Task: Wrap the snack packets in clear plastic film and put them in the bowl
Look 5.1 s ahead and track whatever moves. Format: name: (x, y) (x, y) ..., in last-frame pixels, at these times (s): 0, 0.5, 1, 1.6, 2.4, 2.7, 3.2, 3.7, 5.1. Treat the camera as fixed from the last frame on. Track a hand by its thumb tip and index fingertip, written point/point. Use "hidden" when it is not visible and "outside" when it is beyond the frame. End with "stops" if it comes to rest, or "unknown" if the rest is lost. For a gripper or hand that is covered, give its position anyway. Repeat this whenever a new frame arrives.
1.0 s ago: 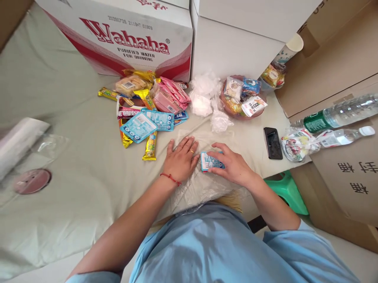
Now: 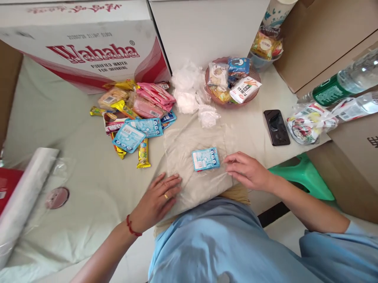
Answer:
light blue snack packet: (206, 159) (206, 159) (207, 157) (209, 156) (204, 158) (204, 157) (199, 153) (199, 155) hidden
clear plastic film sheet: (198, 164) (200, 154) (204, 149) (207, 152) (206, 160) (211, 158) (210, 154) (202, 155) hidden
left hand: (174, 199)/(183, 190) (126, 168)/(127, 163) (199, 164)/(206, 156) (200, 166)/(208, 157) (163, 153)/(169, 147) (193, 154)/(186, 140) (204, 166)/(213, 157) (208, 171)/(212, 160) (161, 199)/(165, 194)
right hand: (230, 173)/(224, 175) (229, 139)/(226, 137) (198, 136)/(197, 128) (201, 141)/(202, 140) (206, 170)/(195, 166) (204, 171)/(195, 168) (212, 178)/(202, 175) (214, 152)/(211, 154) (240, 49)/(243, 59)

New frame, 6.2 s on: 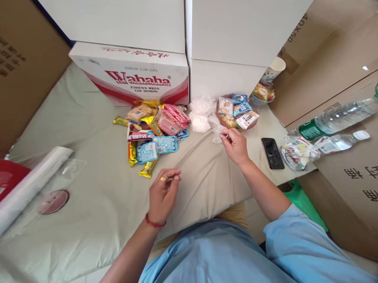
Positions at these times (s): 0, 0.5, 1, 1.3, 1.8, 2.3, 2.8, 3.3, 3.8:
crumpled clear plastic film sheet: (219, 134) (211, 137) (218, 139) (196, 157) (189, 152) (193, 155) (194, 150) (189, 146) (180, 154)
wad of clear plastic film: hidden hidden hidden hidden (223, 110) (210, 104) stops
left hand: (176, 176)/(180, 173) (191, 153)/(193, 150) (190, 154)/(189, 156) (194, 157)/(190, 151) (182, 151)/(182, 153) (186, 155)/(188, 155) (185, 154)/(184, 153) (177, 151)/(171, 149) (175, 149)/(175, 153)
right hand: (222, 134)/(220, 133) (218, 138)/(215, 137) (224, 137)/(227, 137) (200, 153)/(203, 154) (225, 101)/(226, 104) (198, 145)/(200, 147) (202, 142)/(204, 144) (204, 143)/(207, 142) (197, 155)/(195, 157)

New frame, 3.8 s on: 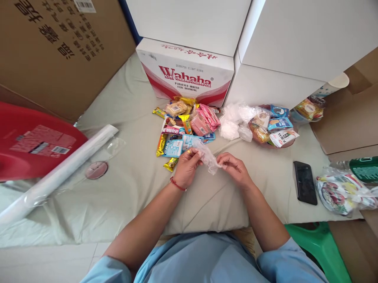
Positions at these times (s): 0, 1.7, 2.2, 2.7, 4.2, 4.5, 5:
crumpled clear plastic film sheet: (207, 158) (225, 172) (225, 177) (219, 175) (223, 193) (229, 187) (229, 187)
left hand: (204, 153)/(201, 155) (202, 150)/(198, 158) (204, 152)/(201, 163) (208, 161)/(211, 166) (210, 180)/(213, 175) (212, 176)/(213, 160) (213, 178)/(216, 161)
right hand: (224, 165)/(220, 165) (267, 185)/(267, 187) (272, 175)/(271, 173) (234, 167)/(235, 171) (246, 171)/(249, 178) (271, 176)/(269, 173) (269, 216)/(264, 199)

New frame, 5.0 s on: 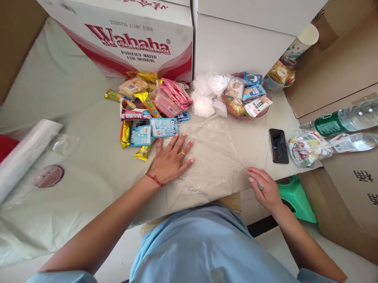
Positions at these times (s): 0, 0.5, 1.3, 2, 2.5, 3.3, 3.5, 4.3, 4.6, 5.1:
crumpled clear plastic film sheet: (210, 161) (204, 162) (201, 182) stops
wad of clear plastic film: (219, 84) (219, 84) (219, 84) (206, 123) (206, 133) stops
pink wafer packet: hidden hidden (172, 95) (192, 142) (200, 158) (207, 153) (203, 149) (205, 172) (196, 174) (196, 168)
pink wafer packet: (176, 93) (176, 93) (174, 90) (203, 142) (212, 144) (206, 143) (210, 122) (206, 166) (197, 168) (244, 138)
left hand: (192, 159)/(193, 142) (187, 156)/(189, 142) (187, 157)/(189, 142) (188, 156)/(190, 142) (184, 154)/(189, 141) (186, 155)/(189, 141) (186, 155)/(189, 142) (187, 164)/(189, 149) (178, 164)/(182, 148) (180, 174)/(181, 155)
right hand: (248, 181)/(243, 168) (211, 126)/(210, 132) (174, 107)/(179, 95) (215, 150)/(196, 130) (214, 158)/(207, 136) (212, 153)/(202, 147) (211, 134)/(205, 121) (216, 170)/(204, 160) (203, 173)/(194, 160) (239, 142)/(243, 132)

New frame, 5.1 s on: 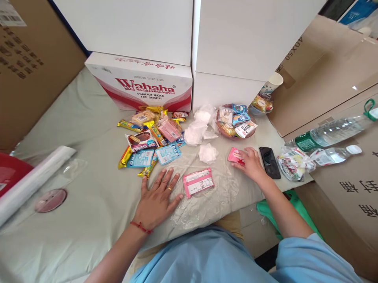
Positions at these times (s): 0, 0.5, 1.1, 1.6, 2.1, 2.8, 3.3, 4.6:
crumpled clear plastic film sheet: (207, 195) (207, 195) (207, 195) (207, 195) (207, 195) (207, 195) (207, 195) (190, 165)
wad of clear plastic film: (208, 153) (204, 136) (205, 141) stops
pink wafer packet: (198, 182) (198, 182) (198, 182) (198, 182) (189, 185) (187, 180) (191, 174) (191, 174)
light blue snack packet: (168, 153) (168, 153) (169, 153) (197, 177) (193, 181) (191, 176) (194, 171) (194, 171)
left hand: (180, 193)/(181, 174) (181, 195)/(180, 174) (178, 190)/(178, 172) (178, 188)/(176, 170) (176, 187)/(175, 170) (176, 188)/(176, 171) (166, 205)/(182, 190) (162, 178)/(158, 177)
right hand: (233, 160)/(237, 151) (207, 139)/(205, 142) (168, 153)/(167, 148) (195, 168)/(194, 171) (200, 187)/(190, 173) (197, 182)/(187, 167) (222, 191)/(217, 181) (217, 155)/(213, 150)

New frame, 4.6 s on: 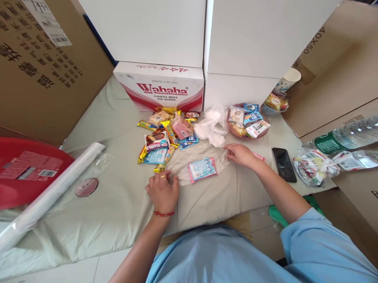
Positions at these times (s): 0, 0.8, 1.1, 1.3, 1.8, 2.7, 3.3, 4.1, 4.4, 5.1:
crumpled clear plastic film sheet: (200, 163) (197, 162) (192, 169) (193, 172) (202, 171) (204, 174) (192, 172) (233, 149) (248, 112) (247, 113)
pink wafer packet: (200, 171) (203, 169) (204, 173) (200, 174) (193, 176) (204, 175) (216, 164) (233, 149) (248, 112) (247, 113)
light blue snack packet: (203, 168) (202, 167) (204, 169) (200, 171) (198, 172) (201, 173) (193, 172) hidden hidden hidden
left hand: (174, 174)/(171, 173) (193, 181)/(202, 166) (191, 181)/(200, 168) (189, 183)/(197, 172) (180, 171)/(175, 169) (206, 187)/(206, 171) (202, 197)/(206, 185) (167, 209)/(173, 202) stops
right hand: (226, 155)/(222, 149) (196, 156)/(195, 153) (200, 163)/(200, 163) (205, 173)/(198, 170) (206, 179)/(193, 175) (219, 166)/(222, 163) (191, 168)/(196, 166) (246, 143)/(239, 134) (253, 106)/(250, 106) (227, 124)/(224, 122)

